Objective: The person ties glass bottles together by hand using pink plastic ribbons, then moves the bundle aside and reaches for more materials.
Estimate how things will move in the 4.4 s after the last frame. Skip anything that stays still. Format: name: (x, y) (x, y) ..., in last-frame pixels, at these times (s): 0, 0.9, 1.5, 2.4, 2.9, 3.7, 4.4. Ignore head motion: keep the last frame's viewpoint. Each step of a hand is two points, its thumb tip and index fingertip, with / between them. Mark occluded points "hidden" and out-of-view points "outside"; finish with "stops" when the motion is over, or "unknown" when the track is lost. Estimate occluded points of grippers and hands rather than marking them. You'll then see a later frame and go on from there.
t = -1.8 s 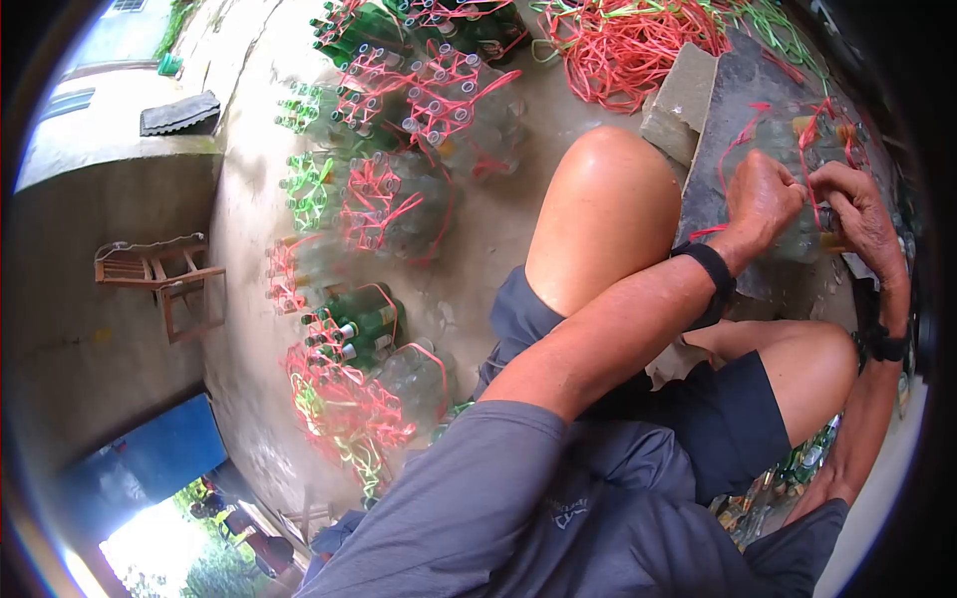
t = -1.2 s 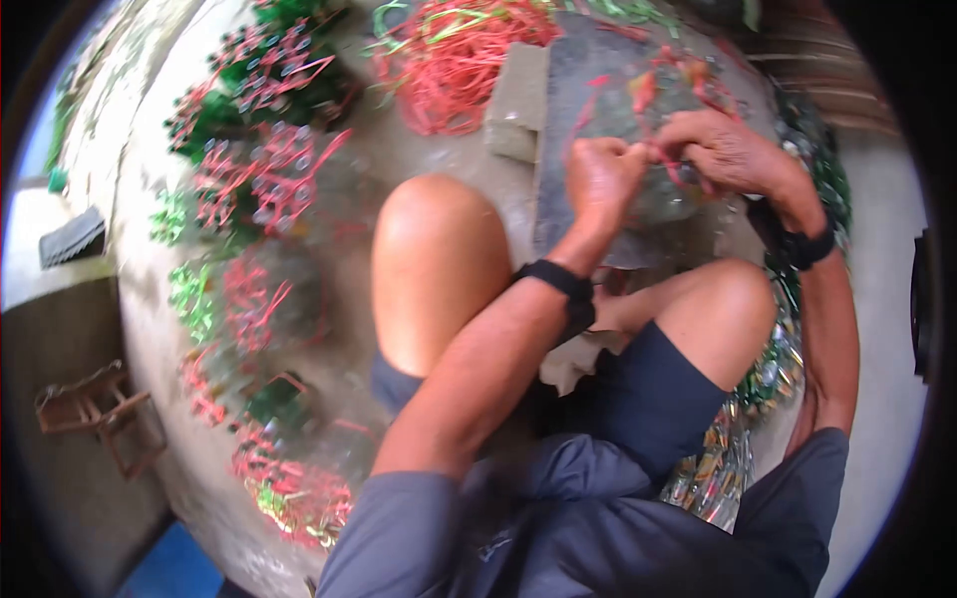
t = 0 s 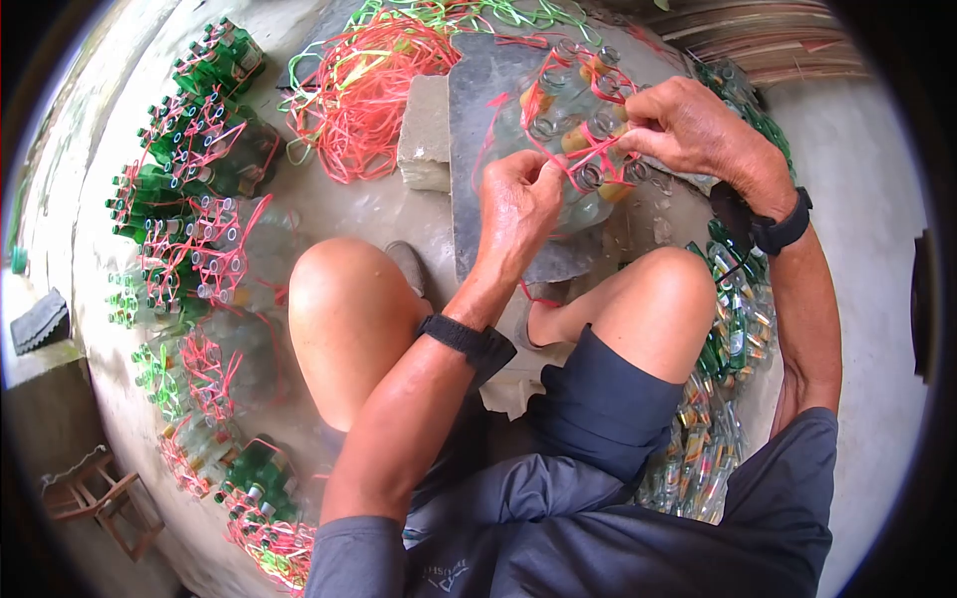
bundle of clear glass bottles: (568, 138) (567, 137) (568, 138) (580, 144) (583, 142) (589, 139) (593, 143)
pink plastic ribbon: (574, 161) (564, 163) (552, 164) (550, 160) stops
left hand: (558, 159)/(555, 176) (547, 166)/(550, 181) (527, 170)/(530, 177) (523, 163)/(522, 167) (532, 160)/(526, 170) (527, 157)/(522, 163) (528, 157)/(521, 156)
right hand: (633, 142)/(658, 125) (598, 110)/(610, 109) (609, 119)/(618, 134) (588, 199)/(599, 173) (591, 200)/(600, 172) (585, 192)/(592, 172) (592, 191)/(594, 169)

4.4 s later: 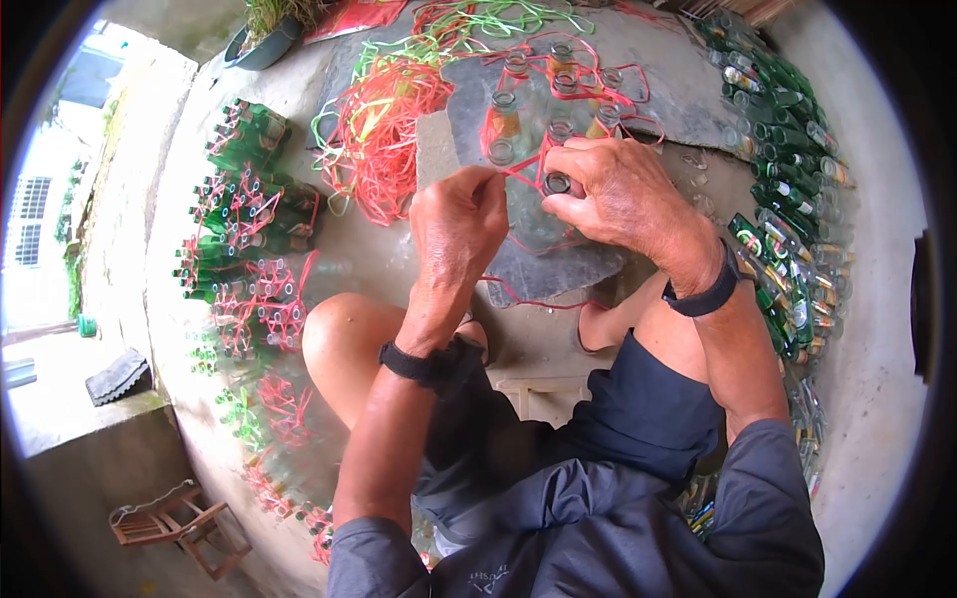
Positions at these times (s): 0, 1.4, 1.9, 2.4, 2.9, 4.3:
pink plastic ribbon: (517, 170) (525, 170) (526, 168) (519, 165) (511, 169) (511, 198)
left hand: (498, 180)/(495, 180) (502, 163)/(498, 161) (513, 137)/(512, 134) (515, 140)/(509, 139) (499, 144)/(500, 142) (494, 171)/(490, 176)
right hand: (562, 197)/(562, 175) (562, 192)/(561, 185) (559, 202)/(559, 190) (555, 203)/(555, 177) (562, 206)/(566, 192) (570, 228)/(586, 209)

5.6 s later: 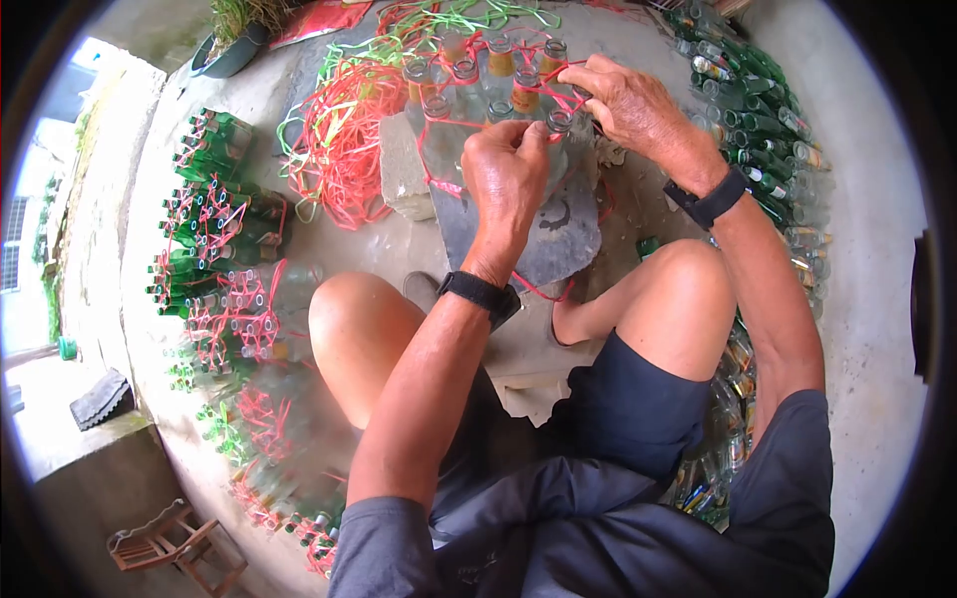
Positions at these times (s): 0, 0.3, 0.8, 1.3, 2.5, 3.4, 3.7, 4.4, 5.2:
bundle of clear glass bottles: (501, 117) (501, 112) (501, 114) (498, 109) (486, 114) stops
pink plastic ribbon: (544, 138) (547, 136) (545, 136) (539, 136) (528, 139) (530, 140) (530, 139) (532, 127) (544, 115)
left hand: (536, 126)/(529, 128) (537, 126)/(533, 129) (533, 132)/(531, 126) (529, 144)/(527, 139) (516, 139)/(512, 144) (513, 137)/(521, 151) (513, 137)/(520, 151) (519, 134)/(524, 145) (526, 129)/(532, 143)
right hand: (594, 102)/(568, 77) (591, 111)/(578, 80) (558, 135)/(559, 106) (561, 135)/(558, 104) (553, 124)/(528, 120) (552, 132)/(539, 136) (535, 122)/(536, 116) (549, 89)/(540, 91) (559, 72)/(577, 54)

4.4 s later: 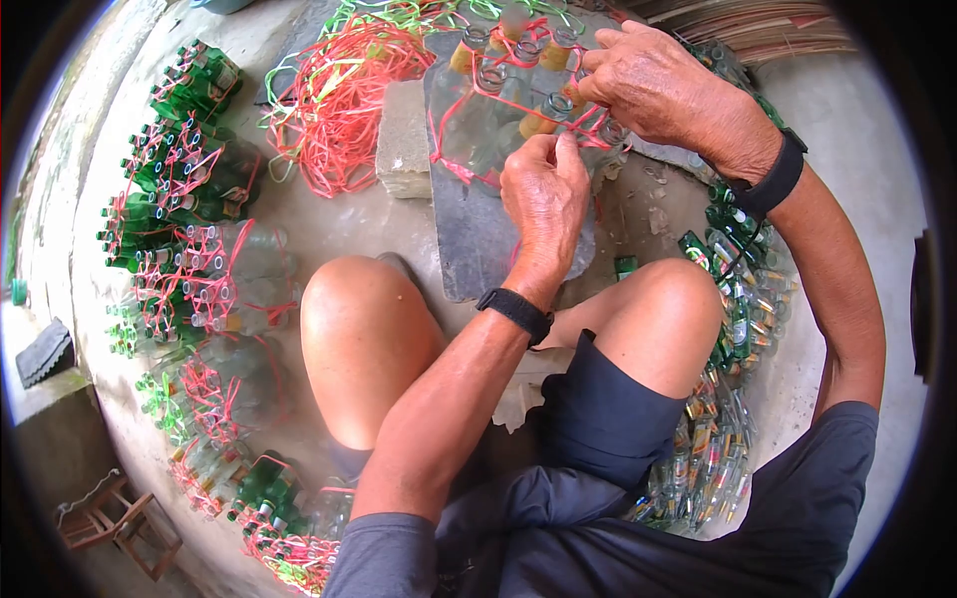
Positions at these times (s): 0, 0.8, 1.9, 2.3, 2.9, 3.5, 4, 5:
right hand: (610, 100)/(600, 99) (623, 86)/(643, 74) (589, 57)/(585, 58) (589, 60)/(584, 62) (588, 58)/(591, 54) (580, 67)/(590, 60) (586, 63)/(594, 58) (589, 57)/(575, 56)

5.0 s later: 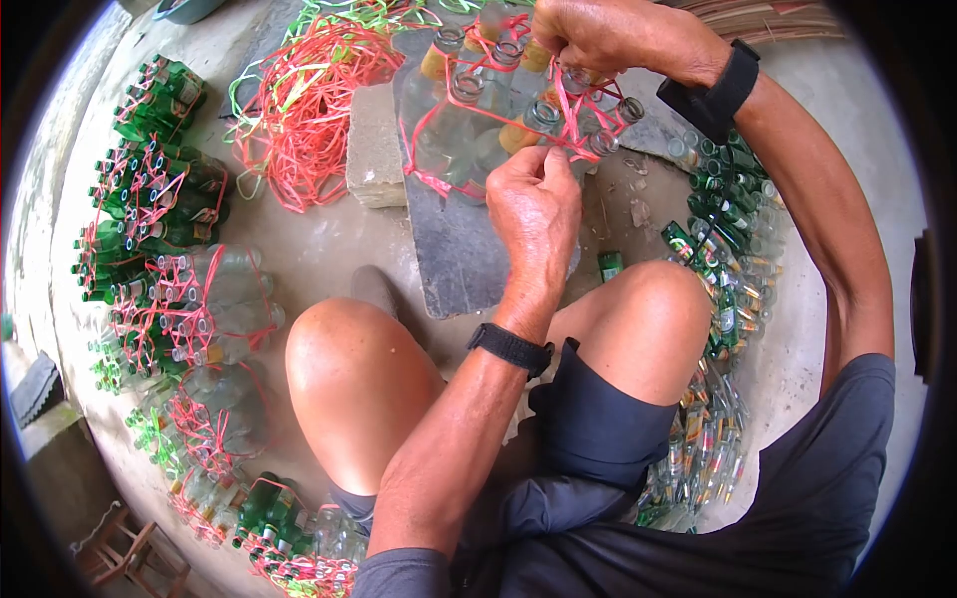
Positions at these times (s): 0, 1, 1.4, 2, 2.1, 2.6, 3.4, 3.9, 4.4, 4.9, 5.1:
bundle of clear glass bottles: (505, 108) (505, 108) (505, 108) (505, 108) (505, 108) (505, 108) (505, 108) (509, 106) (518, 118) (526, 124) (520, 117)
pink plastic ribbon: (570, 129) (568, 128) (569, 129) (568, 129) (568, 129) (568, 129) (565, 138) (559, 142) (550, 149) (544, 137) (540, 132)
left hand: (551, 147)/(564, 163) (554, 150)/(556, 161) (553, 151)/(555, 162) (553, 149)/(557, 164) (552, 149)/(556, 165) (545, 152)/(555, 162) (539, 166)/(552, 176) (535, 160)/(549, 169) (534, 149)/(538, 158) (533, 140)/(522, 137) (529, 137)/(520, 136)
right hand: (578, 57)/(561, 56) (576, 74)/(543, 61) (583, 74)/(559, 67) (577, 67)/(563, 63) (574, 64)/(554, 60) (571, 63)/(567, 65) (571, 65)/(572, 70) (582, 67)/(574, 60) (579, 148)/(589, 135) (578, 144)/(582, 134) (574, 141)/(578, 131)

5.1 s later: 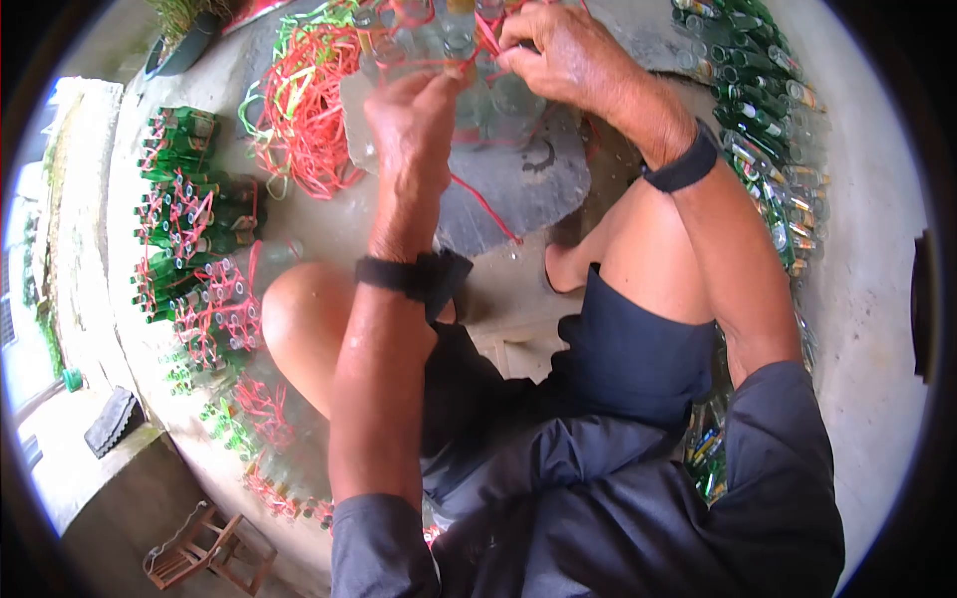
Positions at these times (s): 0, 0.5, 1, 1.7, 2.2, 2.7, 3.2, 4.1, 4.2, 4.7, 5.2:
bundle of clear glass bottles: (464, 57) (462, 52) (463, 48) (467, 50) (462, 50) (464, 50) (464, 51) (455, 55) (452, 56) (436, 57) (439, 57)
pink plastic ribbon: (471, 63) (472, 55) (484, 46) (483, 37) (475, 43) (474, 49) (466, 53) (433, 61) (434, 64) (435, 64) (427, 67)
left hand: (457, 70)/(457, 73) (454, 68)/(457, 78) (456, 44)/(450, 58) (459, 18)/(459, 14) (457, 38)/(452, 27) (438, 33)/(431, 31) (414, 38)/(412, 42) (416, 73)/(417, 72) (421, 77)/(421, 79) (425, 67)/(430, 74) (431, 61)/(436, 90)
right hand: (507, 60)/(512, 50) (505, 58)/(516, 49) (509, 52)/(514, 49) (509, 53)/(508, 52) (510, 54)/(512, 52) (509, 55)/(505, 55) (495, 54)/(501, 50) (496, 56)/(522, 54) (497, 54)/(519, 51) (462, 21)/(443, 22) (448, 40)/(428, 59)

